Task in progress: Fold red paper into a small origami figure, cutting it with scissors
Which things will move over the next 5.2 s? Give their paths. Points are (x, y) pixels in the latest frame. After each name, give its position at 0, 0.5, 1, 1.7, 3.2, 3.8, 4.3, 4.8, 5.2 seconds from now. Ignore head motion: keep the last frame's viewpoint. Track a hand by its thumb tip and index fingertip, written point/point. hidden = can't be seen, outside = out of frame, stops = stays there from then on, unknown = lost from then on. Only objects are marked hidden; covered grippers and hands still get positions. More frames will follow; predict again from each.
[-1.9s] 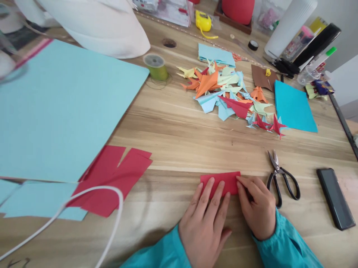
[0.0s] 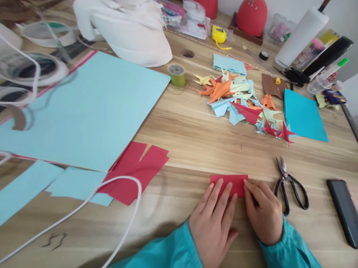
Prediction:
small folded red paper: (229, 185) (228, 185) (229, 183) (229, 181) (232, 177) (232, 182) (235, 181) (233, 186) (234, 187)
left hand: (237, 228)/(237, 194) (236, 227)/(234, 193) (239, 228)/(234, 192) (238, 225)/(232, 190) (230, 189)/(225, 186) (229, 194)/(225, 189) (223, 187)/(221, 182) (233, 196)/(233, 189) (225, 193)/(228, 187)
right hand: (248, 189)/(241, 183) (242, 192)/(241, 182) (241, 191)/(242, 179) (240, 190)/(242, 180) (231, 190)/(227, 185) (238, 193)/(229, 186) (250, 191)/(240, 185) (241, 199)/(230, 193) (248, 192)/(241, 188)

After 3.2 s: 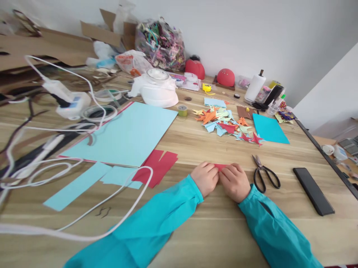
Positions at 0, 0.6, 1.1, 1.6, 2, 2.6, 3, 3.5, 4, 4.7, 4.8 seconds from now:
small folded red paper: (220, 167) (220, 169) (222, 168) (221, 169) (221, 170) (220, 167) (219, 167) (219, 181) (219, 182) (215, 192) (214, 192)
left hand: (219, 174)/(216, 177) (218, 175)/(217, 177) (214, 171)/(213, 172) (220, 174)/(221, 173) (215, 172)/(217, 171) (211, 171)/(211, 170) (216, 166)/(217, 164) (220, 169)/(220, 173) (217, 163)/(215, 179) (218, 168)/(216, 180) (214, 164)/(213, 178)
right hand: (220, 176)/(218, 176) (224, 175)/(219, 173) (233, 173)/(226, 171) (227, 178)/(219, 175) (231, 173)/(226, 170) (233, 173)/(226, 171) (230, 172)/(227, 175) (223, 175)/(222, 182) (223, 175)/(222, 181) (217, 184)/(218, 192) (218, 184)/(219, 193)

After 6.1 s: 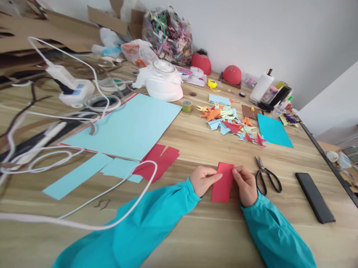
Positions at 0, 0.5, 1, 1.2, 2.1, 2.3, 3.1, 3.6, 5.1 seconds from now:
small folded red paper: (223, 182) (224, 187) (221, 175) (225, 173) (219, 177) (217, 174) (219, 179) (221, 179) (223, 179)
left hand: (224, 174)/(218, 185) (227, 180)/(219, 191) (218, 167)/(218, 160) (221, 175)/(224, 163) (223, 174)/(222, 172) (221, 172)/(222, 175) (223, 172)/(223, 171) stops
right hand: (232, 170)/(231, 175) (234, 170)/(234, 176) (230, 177)/(227, 176) (231, 175)/(231, 173) (224, 178)/(228, 174) (228, 175)/(229, 180) stops

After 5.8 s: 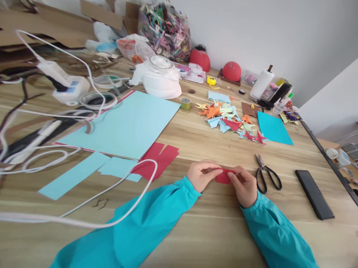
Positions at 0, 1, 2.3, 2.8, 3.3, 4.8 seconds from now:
left hand: (223, 170)/(223, 170) (224, 172)/(221, 171) (223, 172)/(223, 171) (223, 171)/(223, 171) (224, 171)/(222, 177) (228, 175)/(222, 181)

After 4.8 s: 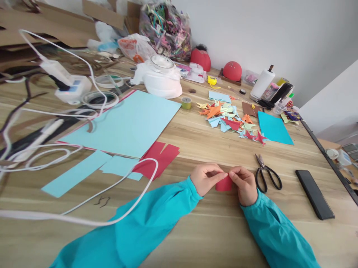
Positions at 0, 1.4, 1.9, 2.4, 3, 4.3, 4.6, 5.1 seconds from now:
small folded red paper: (224, 182) (224, 181) (225, 181) (225, 179) (224, 171) (223, 178) (220, 183) (221, 183)
left hand: (228, 174)/(223, 180) (228, 173)/(222, 183) (229, 176)/(220, 187) (228, 176)/(221, 185) (225, 169)/(222, 172) (225, 173)/(218, 178) (226, 171)/(222, 178) (225, 171)/(209, 181)
right hand: (229, 173)/(230, 177) (229, 173)/(230, 176) (230, 171)/(231, 175) (230, 172)/(231, 175) (232, 169)/(232, 173) (228, 173)/(227, 179) (224, 177)/(223, 184) (225, 176)/(224, 183)

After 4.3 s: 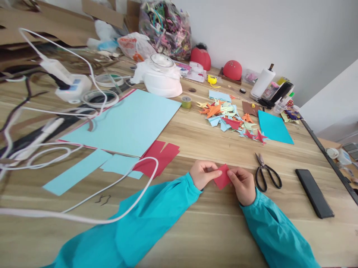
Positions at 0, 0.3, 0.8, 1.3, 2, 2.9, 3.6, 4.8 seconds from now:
small folded red paper: (223, 176) (220, 182) (221, 182) (223, 178) (227, 186) (226, 184) (228, 177) (217, 196)
left hand: (225, 172)/(218, 176) (225, 170)/(222, 177) (225, 170)/(208, 180) (224, 168)/(208, 179) (223, 179)/(219, 186) (225, 174)/(220, 182) (228, 185)/(226, 181) (222, 185)/(216, 191)
right hand: (228, 172)/(226, 178) (224, 176)/(223, 182) (225, 175)/(224, 182) (228, 171)/(227, 178) (227, 172)/(228, 179) (226, 171)/(228, 180) (233, 167)/(231, 173) (225, 187)/(227, 192)

